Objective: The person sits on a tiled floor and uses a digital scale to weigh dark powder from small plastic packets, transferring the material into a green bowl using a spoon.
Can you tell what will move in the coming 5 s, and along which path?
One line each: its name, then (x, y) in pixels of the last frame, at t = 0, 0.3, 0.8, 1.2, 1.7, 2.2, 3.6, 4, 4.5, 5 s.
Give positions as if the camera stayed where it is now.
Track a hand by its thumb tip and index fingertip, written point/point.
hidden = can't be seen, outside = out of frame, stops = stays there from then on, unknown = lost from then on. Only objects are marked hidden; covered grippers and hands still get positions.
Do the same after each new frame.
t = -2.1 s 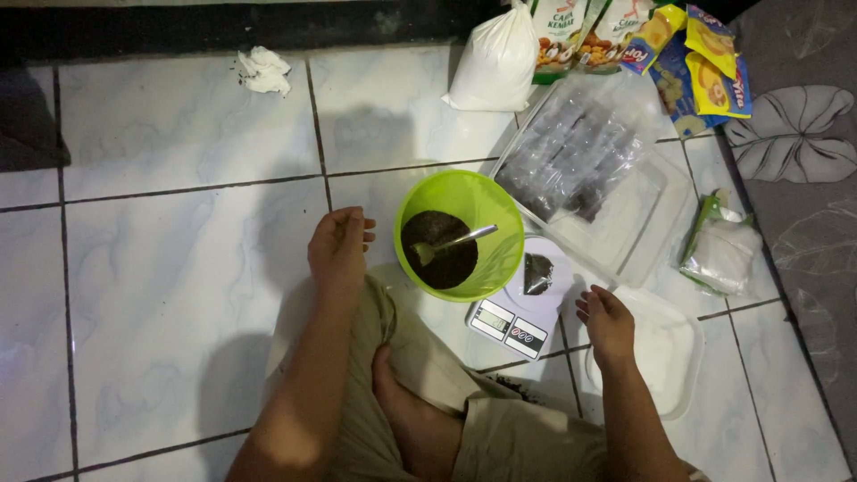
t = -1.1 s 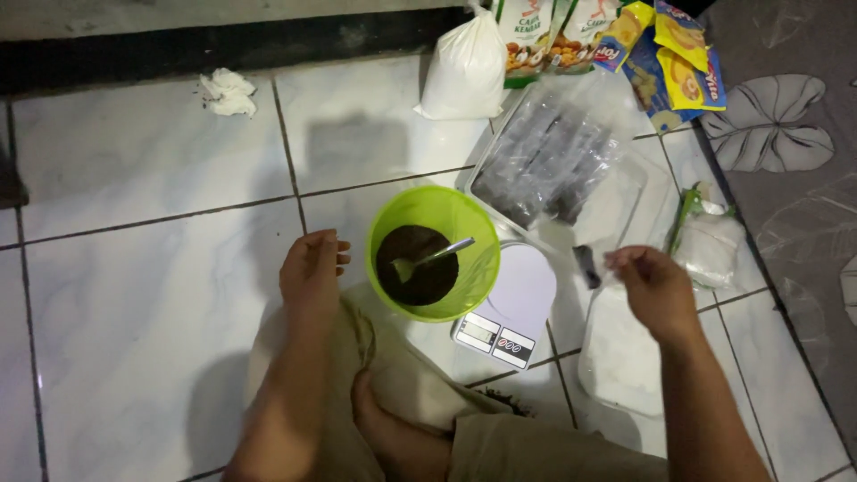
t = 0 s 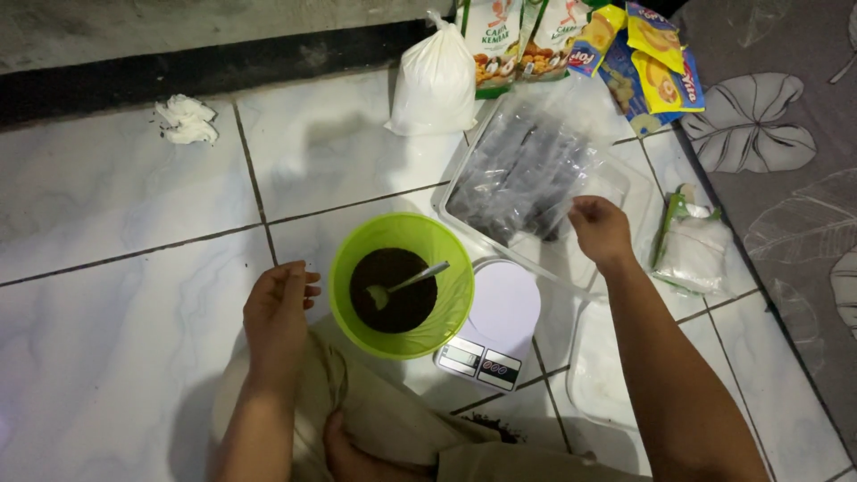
small clear plastic packet: hidden hidden hidden hidden hidden (617, 355) (458, 402) (467, 402) (457, 420) (466, 438)
left hand: (297, 267)/(305, 266) (300, 269)/(306, 267) (302, 268)/(307, 266) (303, 268)/(306, 265) (301, 274)/(306, 269) (305, 281)/(309, 270) (437, 383)/(434, 377) (435, 385)/(439, 379) (443, 401)/(434, 386) (462, 435)/(466, 408)
right hand: (574, 211)/(578, 201) (566, 251)/(558, 243) (542, 244)/(532, 231) (575, 247)/(563, 234) (612, 351)/(630, 348) (611, 355)/(626, 352) (468, 408)/(467, 387) (497, 401)/(502, 381) (468, 447)/(458, 430) (484, 461)/(479, 471)

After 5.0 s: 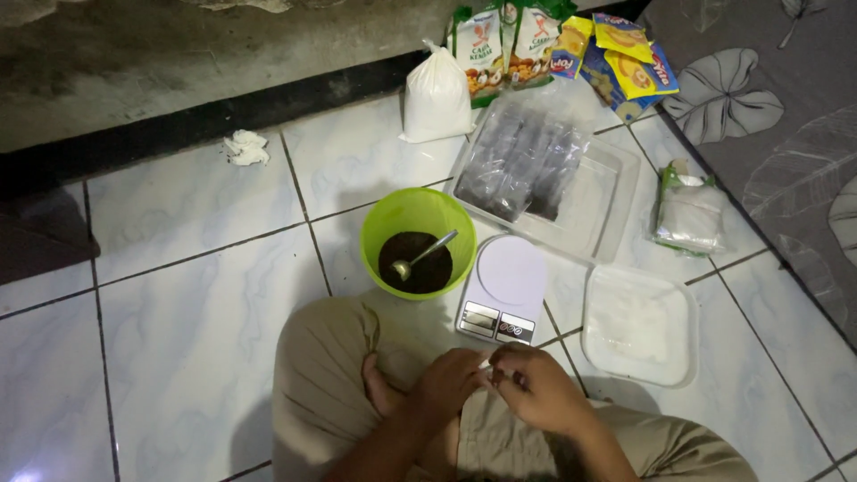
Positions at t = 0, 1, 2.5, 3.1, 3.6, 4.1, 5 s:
small clear plastic packet: (486, 371) (478, 360) (478, 347) (341, 306) (351, 300) stops
left hand: (485, 377)/(487, 355) (486, 362)/(490, 354) (466, 353)/(466, 346) (327, 295)/(323, 285) (336, 295)/(337, 285) (340, 297)/(334, 285) (342, 292)/(344, 292)
right hand: (499, 376)/(496, 387) (497, 375)/(473, 375) (568, 359)/(518, 341) (438, 263)/(420, 258) (447, 273)/(444, 273) (438, 247)/(440, 253) (423, 254)/(435, 259)

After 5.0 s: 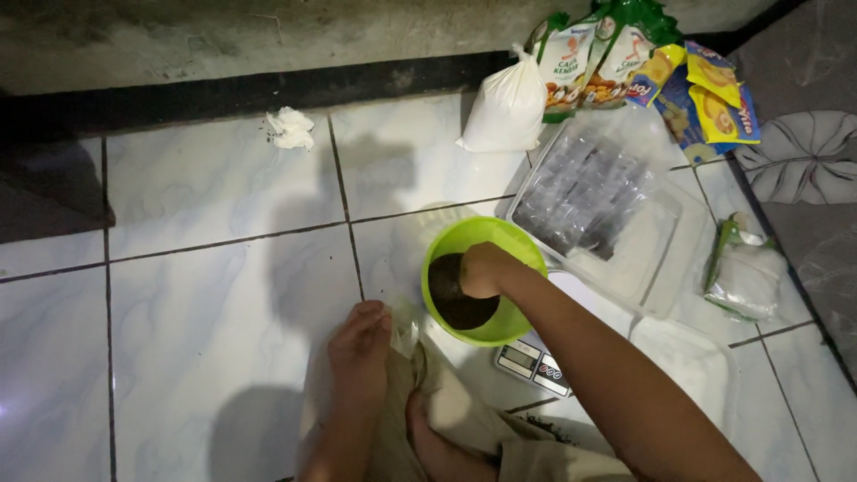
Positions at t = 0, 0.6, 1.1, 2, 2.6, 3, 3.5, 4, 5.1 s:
small clear plastic packet: (403, 331) (412, 334) (474, 286) (486, 283) (471, 278) (450, 281) (453, 291) stops
metal spoon: (458, 284) (485, 284) (559, 265) (513, 271) (563, 244) (507, 266) (471, 272) hidden (466, 283)
left hand: (389, 319)/(391, 320) (398, 321)/(399, 316) (468, 278)/(463, 274) (479, 271)/(478, 270) (463, 267)/(468, 268) (434, 281)/(436, 281) (430, 291)/(434, 287) (430, 294)/(433, 291) (433, 300)/(434, 293)
right hand: (472, 281)/(485, 290) (512, 283)/(518, 285) (578, 269)/(562, 266) (531, 283)/(536, 277) (593, 251)/(599, 259) (529, 276)/(534, 277) (493, 281)/(493, 281) (470, 287)/(474, 289) (467, 283)/(478, 289)

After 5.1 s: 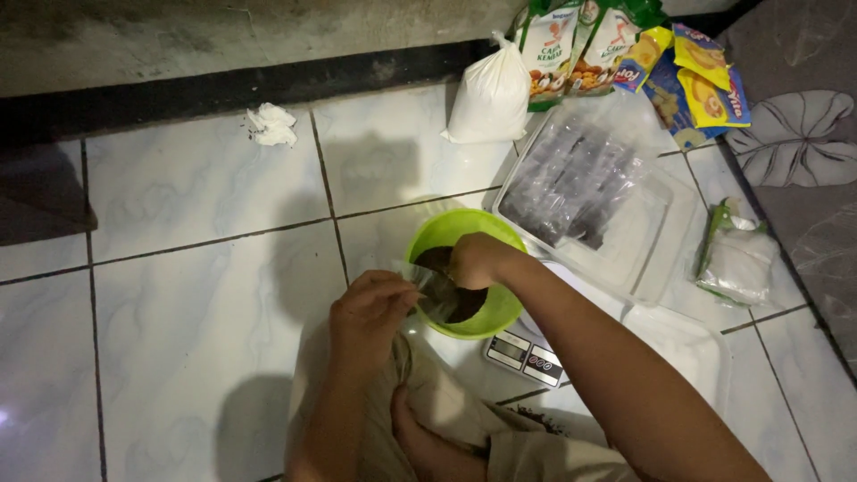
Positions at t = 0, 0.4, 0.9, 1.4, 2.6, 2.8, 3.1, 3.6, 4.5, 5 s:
small clear plastic packet: (431, 289) (435, 289) (437, 286) (435, 287) (438, 284) (436, 286) (427, 286) (440, 298) (624, 430) (622, 435)
metal spoon: (451, 274) (467, 272) (522, 261) (500, 274) (510, 252) (469, 270) (471, 281) stops
left hand: (413, 293)/(414, 286) (414, 296)/(413, 289) (425, 287)/(426, 280) (427, 282)/(429, 278) (425, 278)/(428, 275) (419, 283)/(418, 278) (404, 278)/(406, 278) (442, 327)/(438, 308) (625, 478)/(618, 412) (611, 450)/(612, 415)
right hand: (453, 275)/(464, 280) (476, 268)/(483, 280) (540, 259)/(536, 264) (517, 278)/(513, 279) (539, 261)/(541, 259) (497, 270)/(497, 275) (450, 306)/(439, 260) (466, 323)/(452, 294) (680, 428)/(653, 411) (704, 428)/(676, 409)

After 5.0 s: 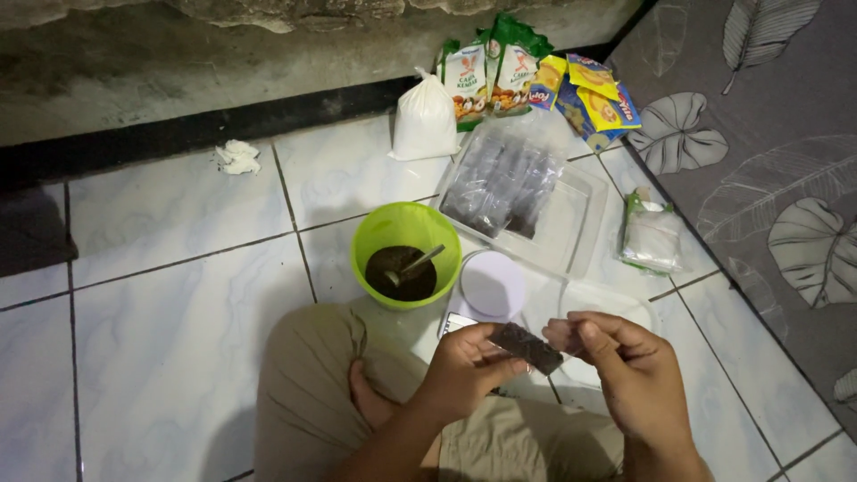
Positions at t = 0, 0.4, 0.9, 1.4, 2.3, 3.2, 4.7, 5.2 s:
small clear plastic packet: (529, 345) (528, 342) (499, 284) (494, 286) (497, 286) (497, 286) (488, 305) (456, 274)
left hand: (528, 365)/(527, 339) (495, 354)/(494, 317) (456, 365)/(448, 371) (454, 368)/(447, 369) (450, 367)/(443, 373) (451, 368)/(444, 372) (480, 317)/(481, 288) (452, 296)/(454, 290)
right hand: (585, 326)/(569, 320) (564, 331)/(553, 327) (524, 278)/(519, 281) (524, 289)/(524, 282) (526, 296)/(532, 289) (535, 294)/(540, 288) (516, 284)/(498, 265) (446, 243)/(430, 237)

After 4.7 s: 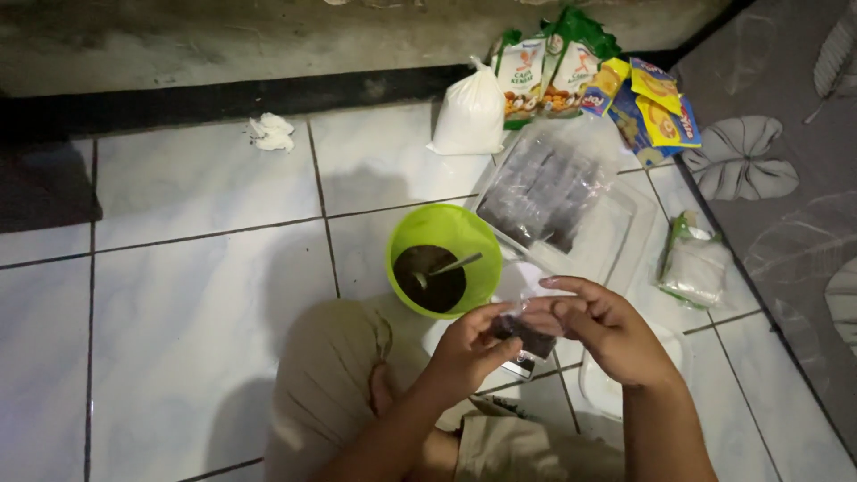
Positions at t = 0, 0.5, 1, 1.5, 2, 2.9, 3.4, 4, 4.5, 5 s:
small clear plastic packet: (524, 325) (491, 286) (485, 289) (479, 288) stops
left hand: (518, 341)/(518, 306) (486, 311)/(487, 303) (482, 310)/(485, 301) (479, 310)/(488, 297) (480, 311)/(487, 302) (480, 313)/(488, 306) stops
right hand: (560, 309)/(541, 285) (487, 254)/(469, 245) (482, 259)/(465, 249) (473, 252)/(457, 250) (466, 251)/(454, 266) (471, 255)/(459, 254) stops

